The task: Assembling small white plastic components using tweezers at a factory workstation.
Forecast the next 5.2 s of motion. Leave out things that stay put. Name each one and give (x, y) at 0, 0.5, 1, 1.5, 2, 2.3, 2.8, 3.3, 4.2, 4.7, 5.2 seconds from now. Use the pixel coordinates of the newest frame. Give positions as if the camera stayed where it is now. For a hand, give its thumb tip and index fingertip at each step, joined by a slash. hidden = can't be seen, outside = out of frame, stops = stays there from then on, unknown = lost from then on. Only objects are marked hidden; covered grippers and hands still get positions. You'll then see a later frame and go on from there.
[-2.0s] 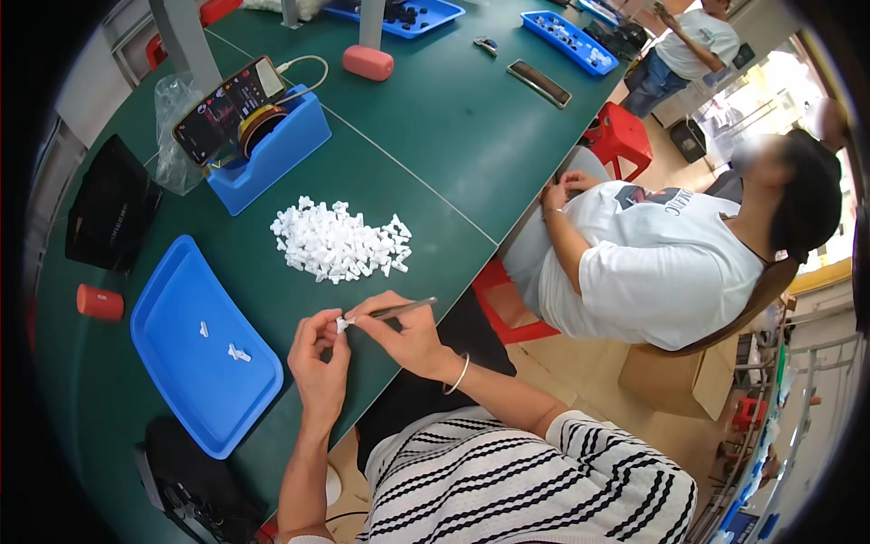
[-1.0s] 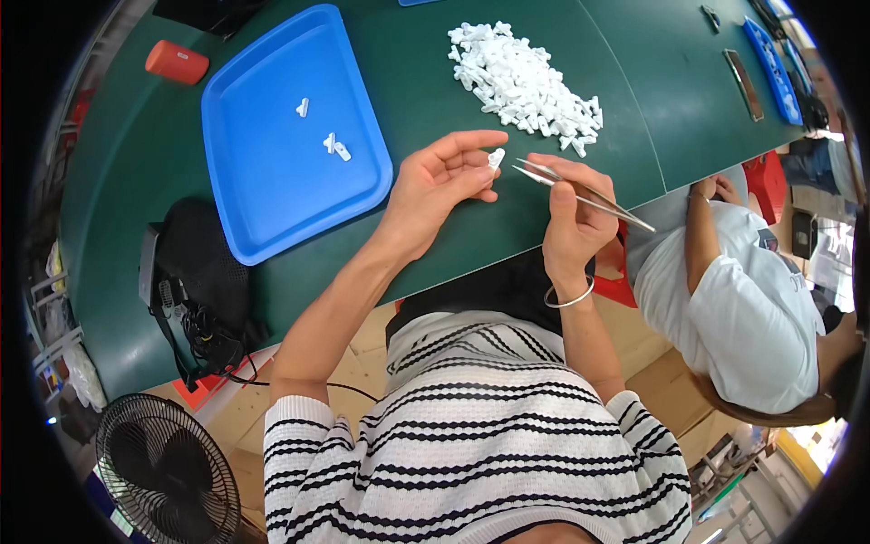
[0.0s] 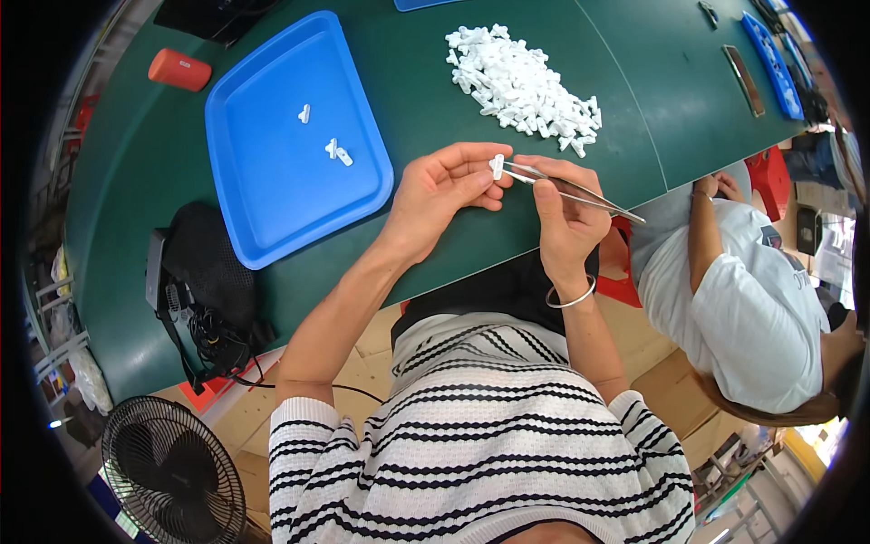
metal tweezers: (574, 192) (569, 196) (572, 196) (577, 191) (575, 191) (582, 185) (564, 197) (576, 198) (441, 15) (380, 3) outside
small white plastic part: (498, 166) (497, 166) (498, 168) (495, 165) (497, 165) (489, 154) (478, 149) (484, 152) (499, 184) (495, 177) (482, 162)
left hand: (491, 172)/(506, 152) (489, 172)/(507, 153) (490, 172)/(508, 155) (486, 170)/(505, 151) (488, 169)/(506, 152) (482, 164)/(498, 142) (477, 160)/(480, 134) (480, 165)/(486, 139) (485, 189)/(497, 173) (484, 187)/(497, 170) (477, 172)/(487, 152)
right hand: (537, 179)/(542, 163) (529, 183)/(531, 167) (531, 184)/(533, 169) (548, 181)/(547, 168) (542, 181)/(544, 166) (548, 176)/(551, 160) (527, 193)/(531, 179) (542, 186)/(541, 177) (403, 42)/(408, 36) (359, 24)/(364, 26) (401, 9)/(400, 9)

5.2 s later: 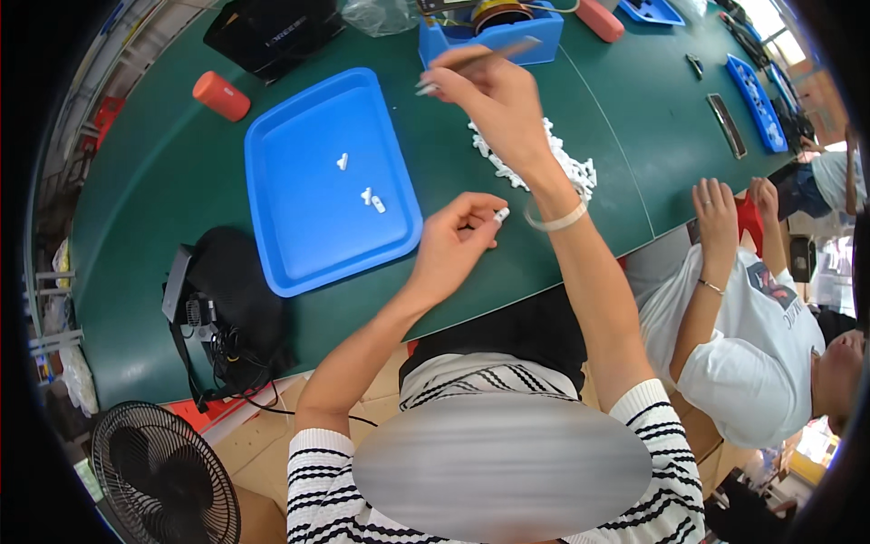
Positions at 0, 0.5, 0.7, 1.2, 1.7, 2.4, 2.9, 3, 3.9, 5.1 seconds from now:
metal tweezers: (478, 63) (580, 228) (581, 229) (576, 239) (561, 241) (574, 244) (584, 226) (585, 226) (576, 229) (575, 232)
left hand: (497, 224)/(506, 207) (504, 215)/(519, 201) (504, 215)/(520, 201) (504, 218)/(512, 204) (494, 220)/(499, 207) (507, 228)/(510, 216) (516, 235)/(520, 210) (516, 237)/(518, 212) (509, 233)/(510, 210) (513, 228)/(517, 208)
right hand: (448, 77)/(445, 76) (552, 221)/(552, 206) (549, 221)/(549, 208) (540, 228)/(542, 215) (533, 230)/(534, 219) (541, 231)/(541, 219) (561, 221)/(555, 213) (564, 221)/(558, 211) (548, 223)/(544, 216) (546, 227)/(544, 214)

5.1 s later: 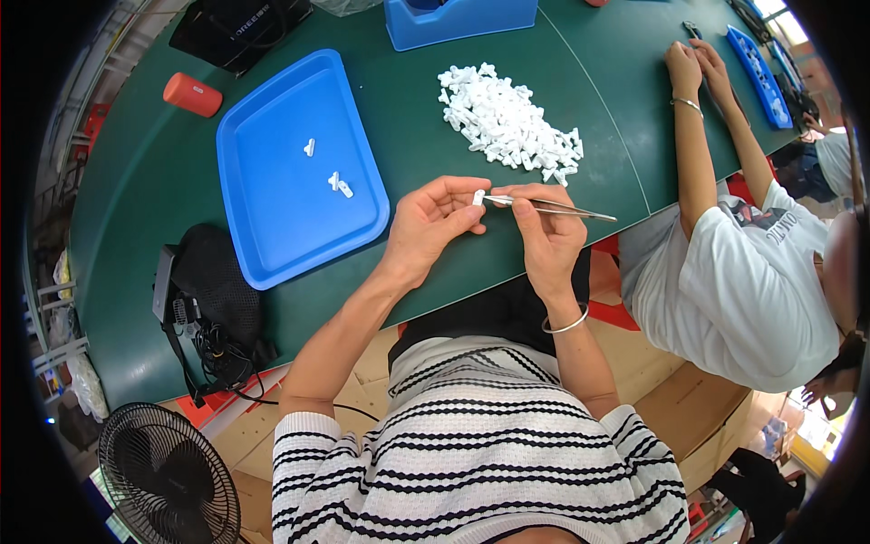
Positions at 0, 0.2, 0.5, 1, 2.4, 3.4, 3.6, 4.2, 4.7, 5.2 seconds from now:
right hand: (516, 204)/(514, 191) (523, 208)/(523, 193) (515, 206)/(514, 192) (522, 205)/(521, 198) (527, 195)/(520, 190) (535, 192)/(527, 187) (530, 194)/(522, 189) (529, 191)/(522, 186) (525, 194)/(522, 186) (537, 193)/(528, 184)

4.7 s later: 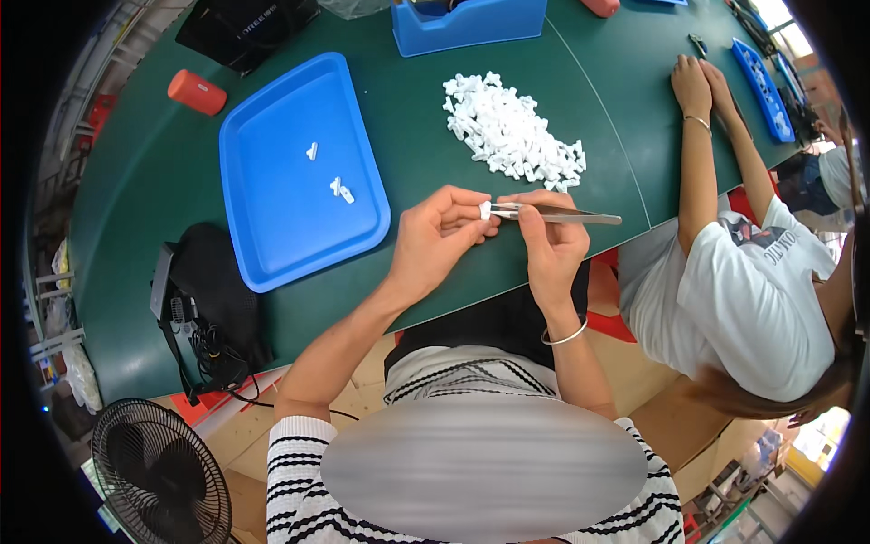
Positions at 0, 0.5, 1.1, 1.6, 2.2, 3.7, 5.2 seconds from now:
metal tweezers: (556, 215) (559, 217) (553, 217) (551, 221) (564, 219) (579, 224) (562, 222)
small white plastic part: (485, 209) (483, 207) (477, 206) (481, 208) (439, 181) (311, 218) (311, 218)
left hand: (482, 225)/(485, 204) (479, 215)/(489, 205) (472, 208)/(489, 208) (476, 208)/(489, 198) (425, 186)/(439, 172) (482, 189)/(489, 175) (497, 219)/(501, 188)
right hand: (526, 210)/(524, 201) (538, 208)/(530, 199) (526, 212)/(521, 200) (523, 219)/(517, 208) (538, 210)/(532, 202) (559, 210)/(555, 193) (533, 213)/(530, 198)

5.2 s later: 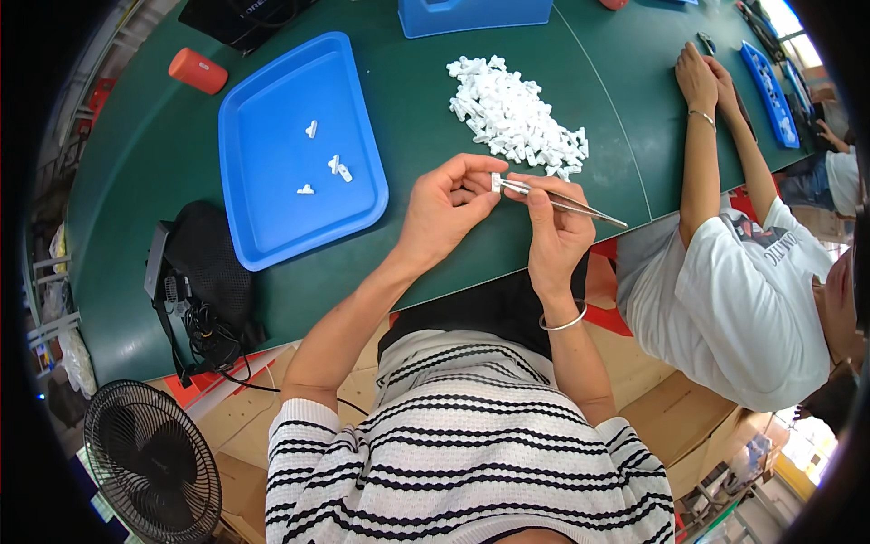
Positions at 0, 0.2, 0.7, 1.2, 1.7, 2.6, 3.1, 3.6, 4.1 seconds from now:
metal tweezers: (564, 203) (564, 201) (557, 201) (547, 202) (541, 202) (527, 190) (526, 190) (491, 172) (519, 140)
small white plastic part: (496, 181) (495, 182) (483, 181) (485, 189) (482, 193) (467, 191) (469, 204) (461, 201) hidden
left hand: (497, 197)/(502, 167) (494, 197)/(499, 168) (484, 189)/(486, 169) (476, 196)/(483, 177) (477, 197)/(486, 179) (466, 200)/(473, 178) (460, 215)/(471, 201) (460, 212)/(460, 196) (491, 219)/(484, 203)
right hand: (535, 192)/(532, 177) (539, 190)/(535, 179) (521, 188)/(510, 187) (513, 196)/(508, 185) (512, 192)/(508, 185) (502, 187)/(497, 186) (495, 193)/(491, 192) (475, 176)/(479, 183) (480, 159)/(485, 169)

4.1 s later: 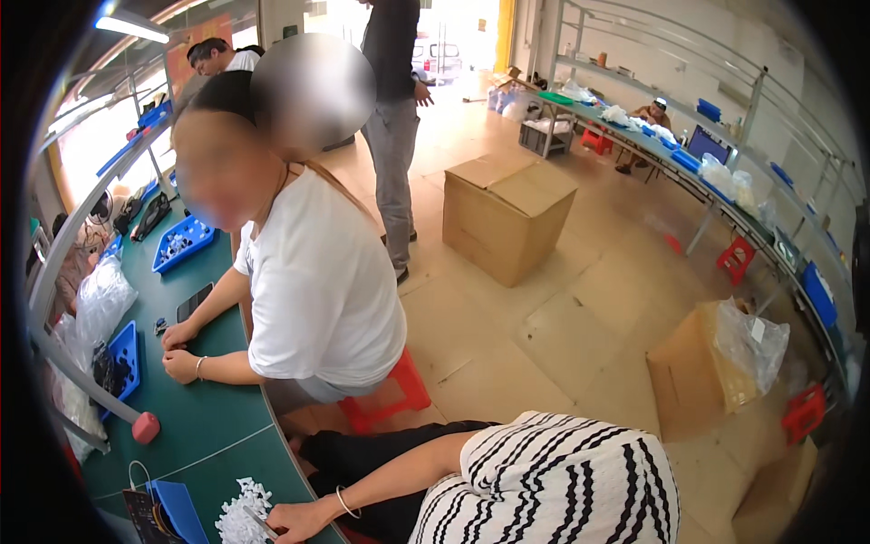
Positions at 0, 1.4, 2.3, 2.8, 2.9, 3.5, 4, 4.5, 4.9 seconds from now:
metal tweezers: (261, 524) (297, 523) (279, 520) (290, 528) (290, 525) (290, 524) (293, 524) (294, 527) (278, 516)
right hand: outside/(288, 542) (305, 543)/outside (282, 538)/(284, 538) outside outside (294, 543)/outside outside outside (281, 535)/(280, 538)

